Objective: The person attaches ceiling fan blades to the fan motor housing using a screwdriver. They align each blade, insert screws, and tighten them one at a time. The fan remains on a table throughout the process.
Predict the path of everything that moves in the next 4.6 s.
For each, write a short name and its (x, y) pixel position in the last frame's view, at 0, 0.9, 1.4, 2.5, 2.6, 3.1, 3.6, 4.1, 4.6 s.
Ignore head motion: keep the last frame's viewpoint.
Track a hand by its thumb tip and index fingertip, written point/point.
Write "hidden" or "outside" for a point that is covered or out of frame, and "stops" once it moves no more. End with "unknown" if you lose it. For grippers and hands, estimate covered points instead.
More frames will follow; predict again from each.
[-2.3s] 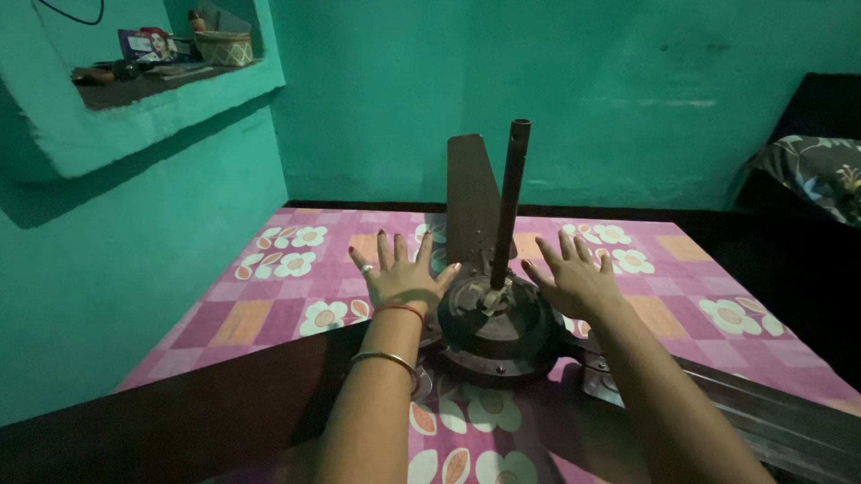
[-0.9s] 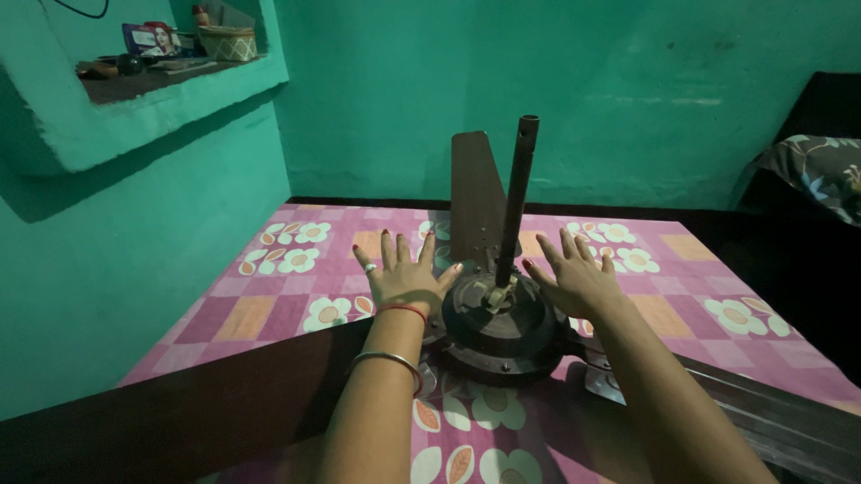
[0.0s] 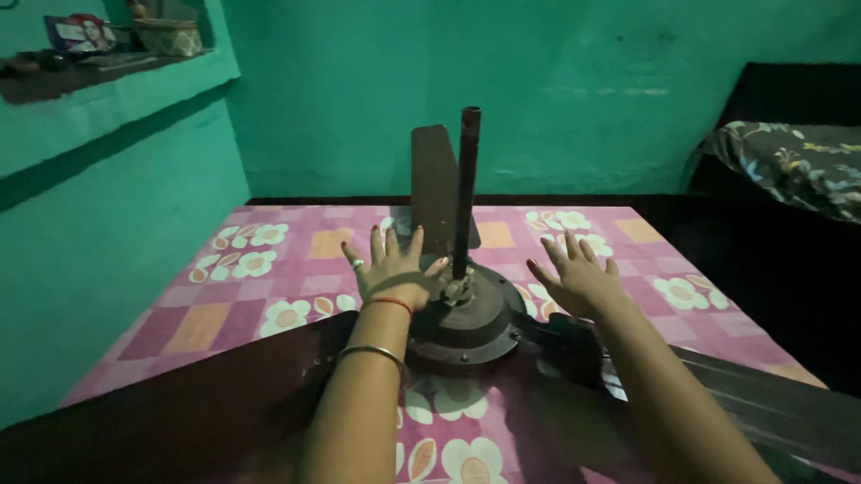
yellow-handled screwdriver: hidden hidden hidden hidden hidden (520, 317) (490, 277) (522, 239) (537, 222)
left hand: (443, 262)/(417, 226) (363, 283)/(334, 253) (442, 290)/(430, 268) (474, 336)/(442, 281) (471, 338)/(432, 281) (434, 343)/(444, 315) (468, 290)/(461, 260) (542, 229)/(531, 186) (549, 233)/(539, 164)
right hand: (530, 269)/(547, 237) (479, 261)/(480, 252) (519, 379)/(532, 300) (534, 418)/(540, 401) (530, 422)/(532, 412) (575, 267)/(572, 260) (558, 279)/(552, 278) (528, 320)/(525, 307) (532, 322)/(526, 310)

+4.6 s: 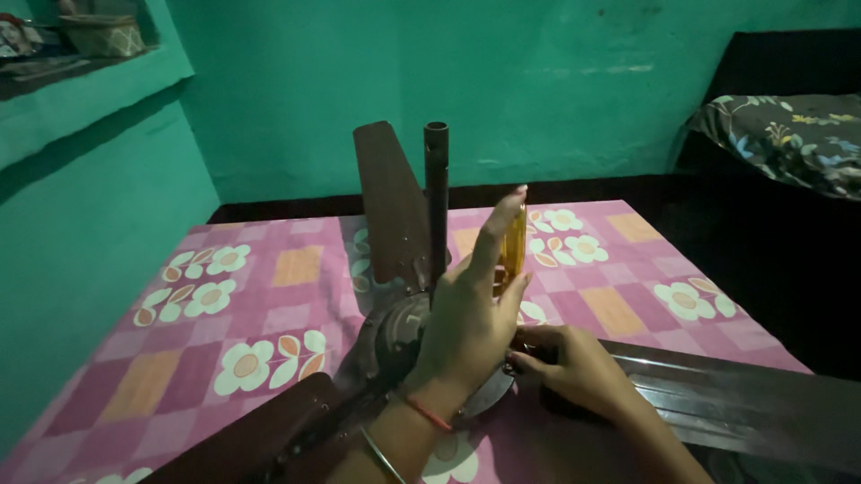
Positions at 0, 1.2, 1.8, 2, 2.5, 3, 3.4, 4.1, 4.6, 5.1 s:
yellow-handled screwdriver: (513, 266) (526, 264) (517, 261) (518, 258) (519, 257) (533, 257) (529, 262) (523, 260) stops
left hand: (529, 273)/(511, 196) (548, 265)/(542, 188) (539, 265)/(524, 187) (533, 248)/(528, 178) (538, 247)/(539, 178) (546, 255)/(572, 186) (536, 282)/(553, 181) (554, 231)/(559, 170) (558, 241)/(551, 182) (548, 236)/(549, 170)
right hand: (514, 359)/(507, 341) (510, 359)/(507, 339) (511, 361)/(510, 342) (508, 361)/(512, 323) (525, 421)/(520, 333) (524, 430)/(517, 329) (589, 438)/(540, 334) (538, 438)/(518, 341) (522, 433)/(512, 333) (515, 422)/(515, 327)

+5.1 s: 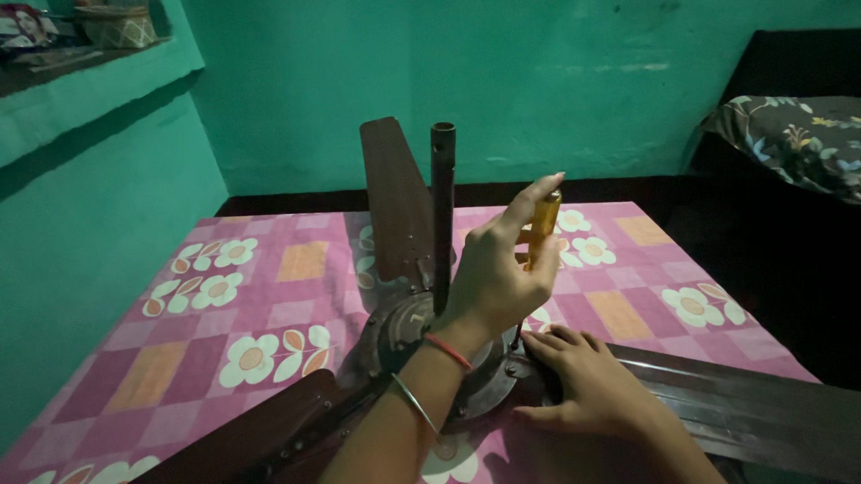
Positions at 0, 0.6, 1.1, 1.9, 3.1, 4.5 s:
left hand: (560, 237)/(563, 171) (561, 243)/(556, 182) (555, 246)/(562, 177) (549, 224)/(537, 171) (559, 242)/(539, 176) (564, 237)/(566, 165)
right hand: (520, 422)/(523, 327) (521, 419)/(520, 332) (519, 418)/(517, 330) (521, 415)/(519, 327) (522, 419)/(520, 333) (531, 363)/(518, 340)

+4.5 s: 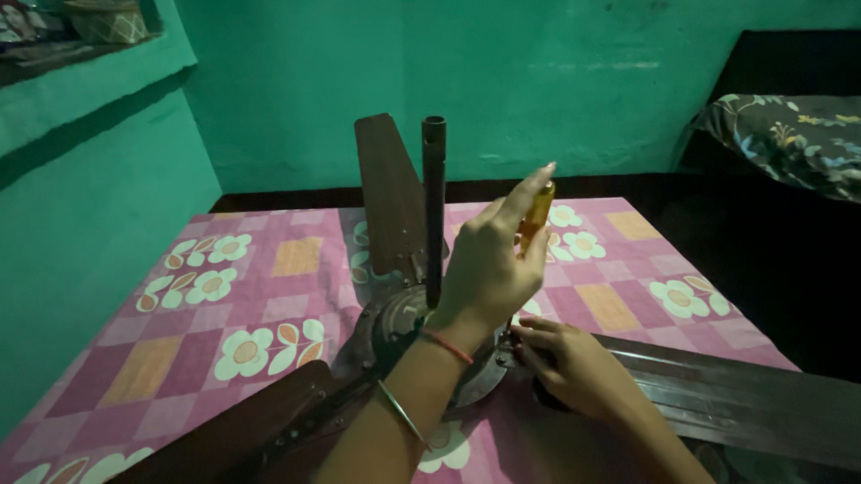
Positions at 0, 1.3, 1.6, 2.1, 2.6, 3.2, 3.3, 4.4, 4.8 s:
yellow-handled screwdriver: (527, 247) (527, 247) (528, 250) (527, 247) (528, 256) (530, 255) (530, 254) (520, 251) (471, 232)
small dark screw: (507, 335) (507, 335) (507, 335) (507, 335) (507, 335) hidden hidden hidden (497, 304)
left hand: (553, 225)/(554, 154) (553, 234)/(548, 164) (551, 234)/(546, 166) (558, 235)/(548, 157) (548, 241)/(542, 169) (558, 243)/(550, 172) (548, 248)/(553, 169) (550, 238)/(531, 167) (496, 201)/(452, 132)
right hand: (522, 350)/(509, 328) (521, 352)/(514, 331) (521, 353)/(511, 331) (519, 352)/(511, 327) (522, 350)/(516, 324) (506, 343)/(503, 322) (507, 338)/(516, 326) (509, 340)/(510, 328) (502, 318)/(499, 298)

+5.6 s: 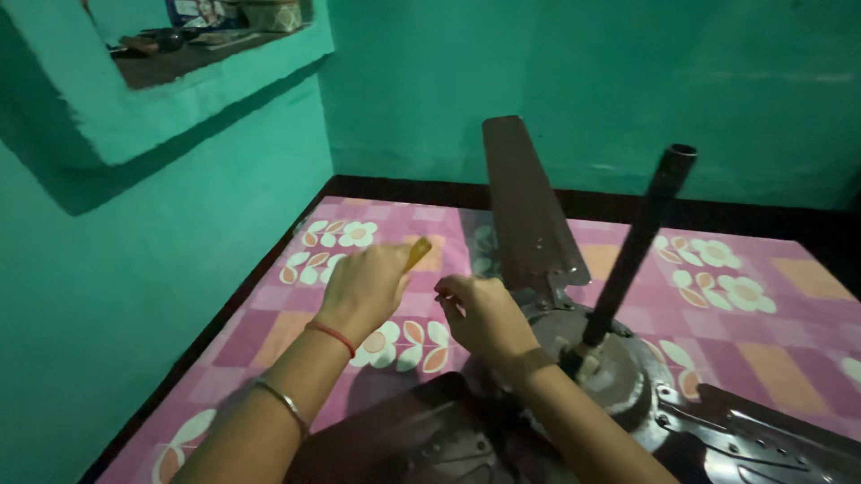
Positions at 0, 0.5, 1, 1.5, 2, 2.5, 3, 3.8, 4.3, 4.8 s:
yellow-handled screwdriver: (408, 261) (378, 316) (376, 316) (414, 226) (618, 184) (795, 314) (764, 314) (776, 326) (783, 320) (775, 316)
small dark screw: (439, 297) (412, 294) (422, 306) (428, 305) (437, 305) (447, 303) stops
left hand: (411, 276)/(407, 255) (391, 309)/(372, 315) (394, 304)/(371, 318) (402, 246)/(408, 219) (635, 173)/(670, 41) (806, 307)/(859, 210) (766, 325)/(803, 234) (782, 334)/(802, 241) (785, 326)/(817, 232) (783, 319)/(811, 225)
right hand: (442, 299)/(436, 289) (416, 294)/(413, 287) (426, 313)/(423, 301) (413, 307)/(416, 270) (609, 349)/(611, 329) (704, 437)/(684, 386) (707, 480)/(685, 382) (696, 475)/(684, 382) (699, 473)/(684, 379) outside/(679, 373)

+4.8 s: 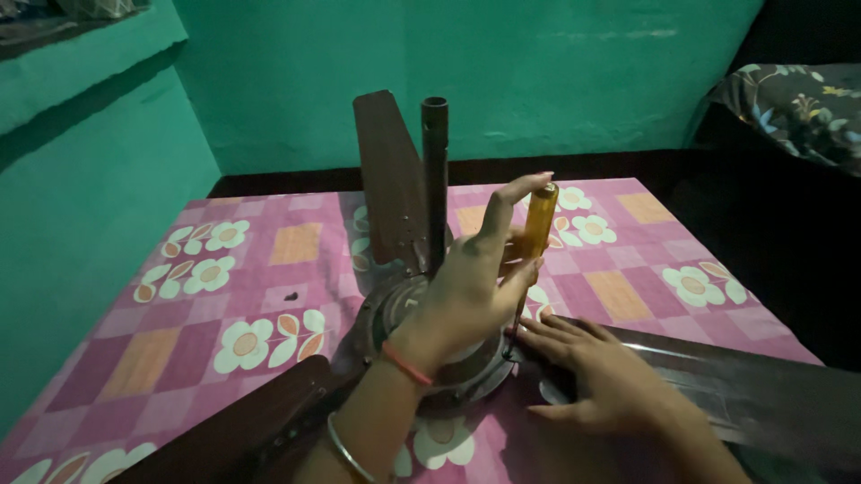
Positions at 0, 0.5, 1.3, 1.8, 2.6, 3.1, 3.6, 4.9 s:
yellow-handled screwdriver: (531, 258) (559, 270) (544, 267) (539, 267) (547, 268) (547, 267) (541, 270) (531, 262)
left hand: (543, 260)/(541, 174) (573, 278)/(583, 187) (564, 270)/(566, 193) (558, 262)/(563, 187) (577, 258)/(582, 181) (583, 265)/(580, 183) (572, 267)/(564, 185) (556, 251)/(554, 169)
right hand: (533, 419)/(510, 323) (549, 420)/(522, 330) (551, 422)/(521, 332) (547, 422)/(518, 330) (545, 421)/(523, 332) (554, 416)/(519, 330) (625, 406)/(577, 311) (661, 323)/(656, 327)

